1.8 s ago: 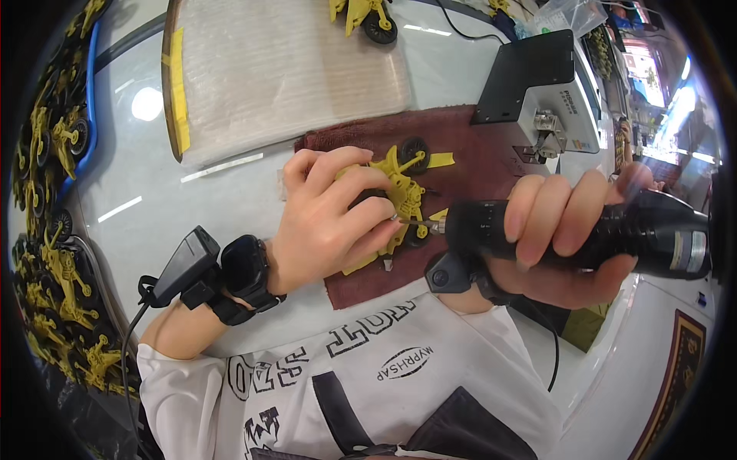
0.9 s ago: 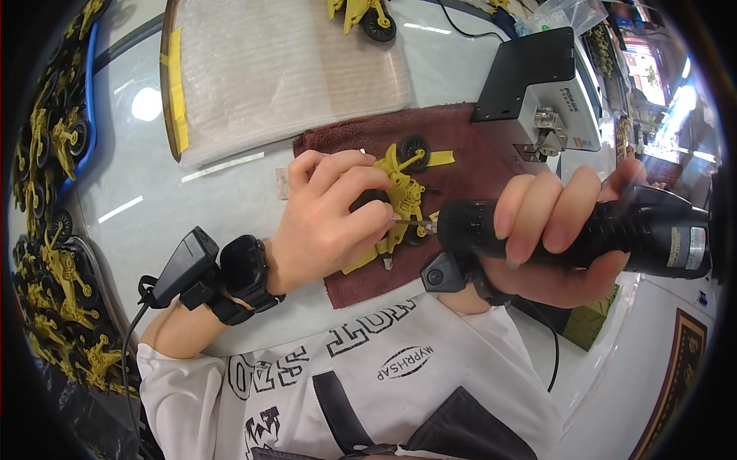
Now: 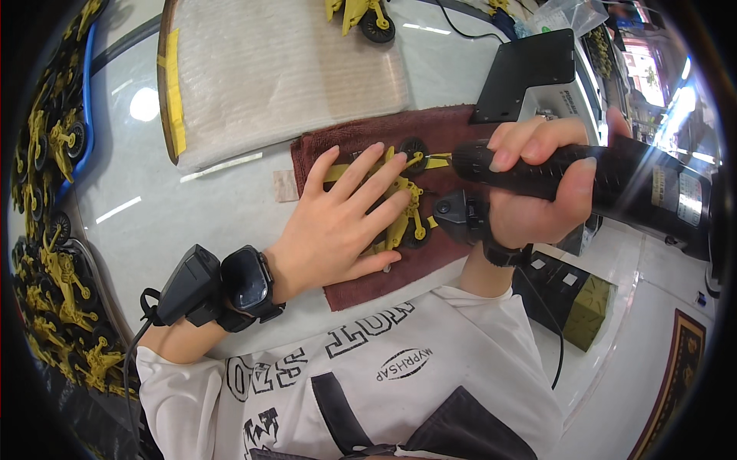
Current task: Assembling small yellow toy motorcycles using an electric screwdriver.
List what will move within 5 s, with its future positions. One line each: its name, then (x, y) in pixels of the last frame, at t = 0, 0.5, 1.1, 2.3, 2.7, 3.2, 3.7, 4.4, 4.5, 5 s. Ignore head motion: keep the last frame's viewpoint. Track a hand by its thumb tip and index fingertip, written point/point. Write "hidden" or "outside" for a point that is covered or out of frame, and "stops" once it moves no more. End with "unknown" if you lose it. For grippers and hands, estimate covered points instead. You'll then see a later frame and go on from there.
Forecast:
black electric screwdriver: (582, 176) (575, 163) (574, 150) (565, 138) (554, 135) (535, 148) (535, 143) (520, 150) (542, 169) (549, 184)
yellow toy motorcycle: (394, 198) (395, 195) (397, 197) (396, 200) (395, 197) (396, 198) (392, 191) (395, 178) (399, 182) (408, 197)
left hand: (393, 254)/(403, 195) (391, 259)/(404, 198) (392, 257)/(412, 189) (389, 254)/(412, 182) (388, 256)/(412, 182) (393, 256)/(413, 187) (389, 257)/(407, 198) (414, 221)/(417, 158) (402, 215)/(414, 160) (408, 199)/(427, 167)
right hand: (606, 181)/(616, 100) (588, 160)/(597, 97) (534, 128)/(565, 72) (514, 120)/(550, 47) (547, 139)/(565, 61) (560, 156)/(579, 61) (564, 142)/(539, 141) (582, 172)/(548, 99) (597, 178)/(564, 136) (598, 185)/(595, 130)

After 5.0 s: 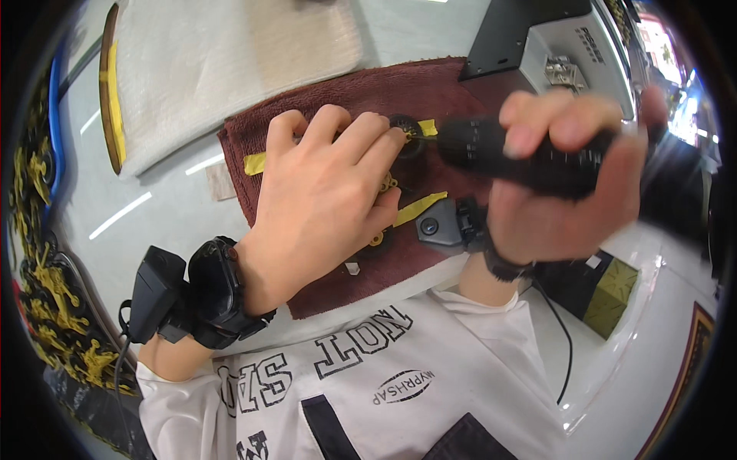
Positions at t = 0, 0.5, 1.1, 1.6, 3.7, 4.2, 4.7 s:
black electric screwdriver: (576, 163) (594, 114) (546, 110) (555, 129) (680, 156) (590, 340) (505, 397)
yellow toy motorcycle: (374, 184) (372, 184) (373, 180) (366, 197) (362, 186) stops
left hand: (378, 186)/(397, 142) (379, 161)/(394, 130) (382, 135)/(390, 121) (381, 149)/(383, 136) (349, 260)/(362, 168) (357, 253)/(363, 148) (350, 248)/(367, 154)
right hand: (654, 170)/(643, 74) (693, 150)/(639, 47) (658, 106)/(585, 36) (654, 149)/(600, 72) unknown

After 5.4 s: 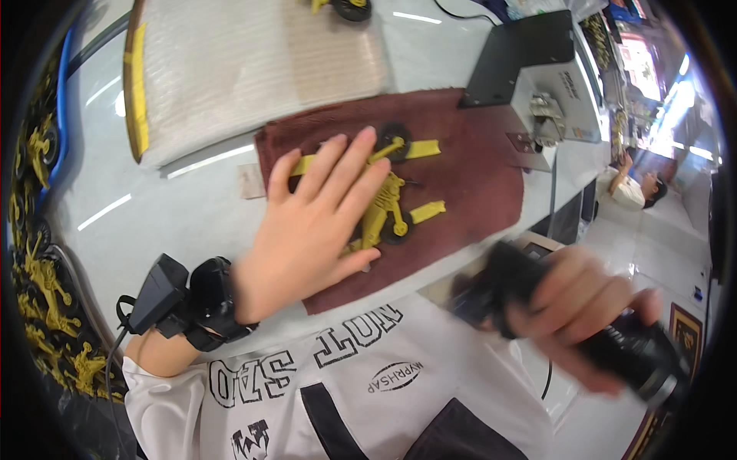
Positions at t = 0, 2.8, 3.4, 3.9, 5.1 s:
black electric screwdriver: (582, 322) (542, 164) (547, 165) (542, 165) (536, 161)
right hand: (617, 388)/(664, 289) (603, 152)/(564, 122) (614, 156)/(566, 115) (610, 147)/(561, 108) (599, 137)/(560, 109)

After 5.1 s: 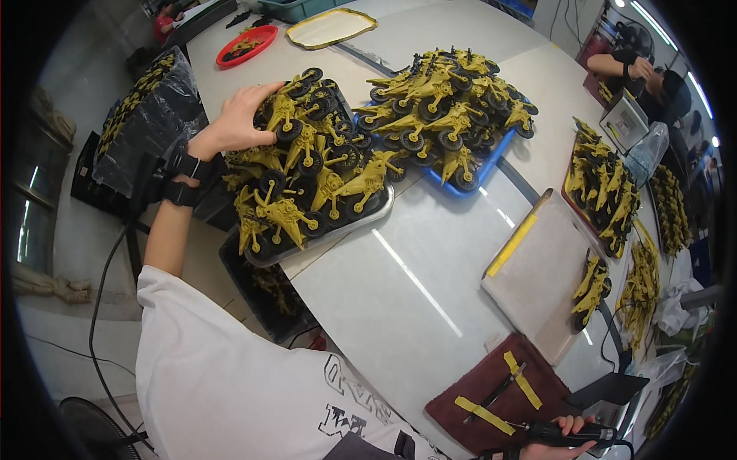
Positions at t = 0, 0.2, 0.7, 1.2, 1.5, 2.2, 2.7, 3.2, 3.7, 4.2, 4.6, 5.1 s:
black electric screwdriver: (570, 435) (570, 434) (573, 430) (577, 428) (575, 431) (568, 435) outside outside hidden outside outside (581, 452)
yellow toy motorcycle: (265, 112) (266, 104) (219, 91) (240, 104) (248, 106) hidden hidden hidden hidden hidden hidden hidden
yellow toy motorcycle: (587, 294) (587, 294) (587, 294) (587, 294) (587, 294) (587, 294) (586, 297) (589, 322) (506, 397) stops
left hand: (270, 130)/(282, 84) (270, 122)/(281, 79) (212, 108)/(215, 82) (227, 118)/(233, 91) (235, 116)/(253, 88) (240, 79)/(249, 59) (567, 303)/(607, 269) (562, 339)/(601, 315) (477, 413)/(528, 388) (476, 422)/(531, 382) (473, 425)/(525, 390) (474, 418)/(510, 400)
right hand: (600, 437)/(596, 419) (599, 437)/(596, 421) (603, 433)/(598, 418) (606, 434)/(597, 415) (608, 434)/(604, 413) (595, 445)/(599, 419) outside outside unknown

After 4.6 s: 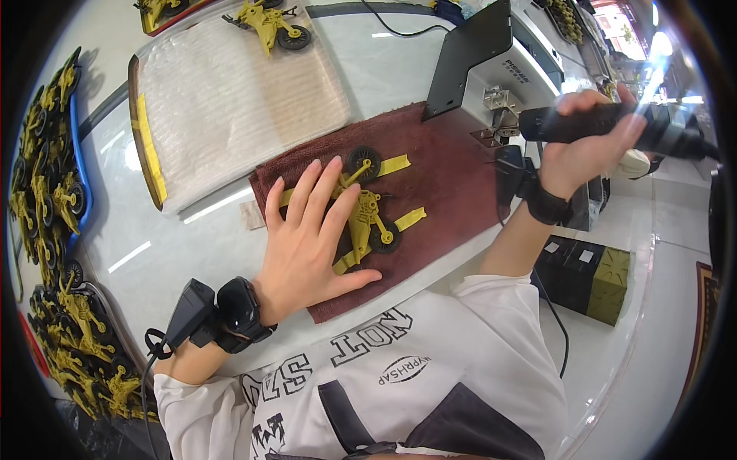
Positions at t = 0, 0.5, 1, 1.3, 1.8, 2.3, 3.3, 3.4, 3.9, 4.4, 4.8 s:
black electric screwdriver: (605, 127) (535, 199) (472, 158) (558, 212) (591, 139) (535, 220) (603, 179) (612, 150) (545, 265) (526, 262) (537, 268)
left hand: (373, 271)/(352, 187) (363, 264)/(359, 212) (365, 264)/(359, 214) (364, 268)/(361, 213) (364, 264)/(361, 205) (362, 265)/(359, 202) (361, 263)/(372, 205) (361, 263)/(369, 205) (360, 263)/(360, 192) stops
right hand: (647, 123)/(619, 85) (599, 275)/(541, 87) (474, 261)/(403, 90) (611, 304)/(593, 130) (646, 175)/(603, 95) (583, 294)/(539, 116) (659, 235)/(641, 132) (656, 170)/(629, 106) (577, 335)/(573, 187) (445, 317)/(499, 205) (538, 329)/(529, 204)

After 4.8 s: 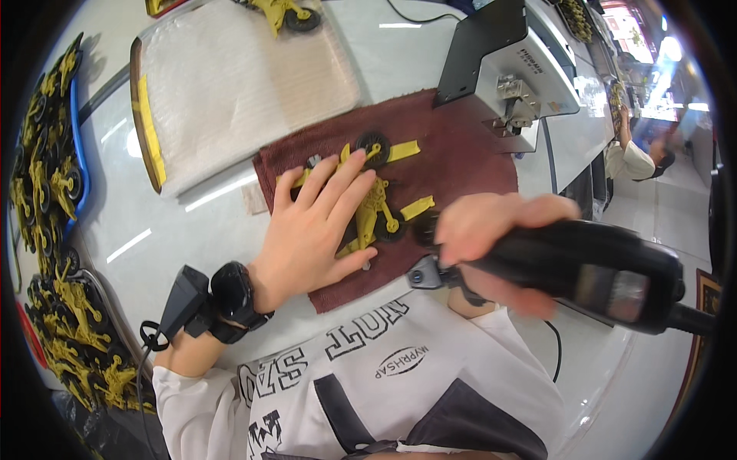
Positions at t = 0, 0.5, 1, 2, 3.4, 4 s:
black electric screwdriver: (558, 262) (624, 128) (565, 166) (622, 180) (529, 292) (545, 149)
yellow toy motorcycle: (367, 198) (368, 197) (371, 195) (370, 197) (370, 193) (108, 412)
left hand: (364, 251)/(369, 176) (366, 253)/(368, 170) (370, 253)/(367, 170) (370, 254)/(364, 175) (361, 244)/(361, 169) (148, 421)/(69, 398)
right hand: (554, 325)/(553, 196) (657, 129)/(622, 86) (610, 242)/(556, 72) (680, 255)/(669, 140) (471, 348)/(470, 215) (615, 136)/(566, 114)

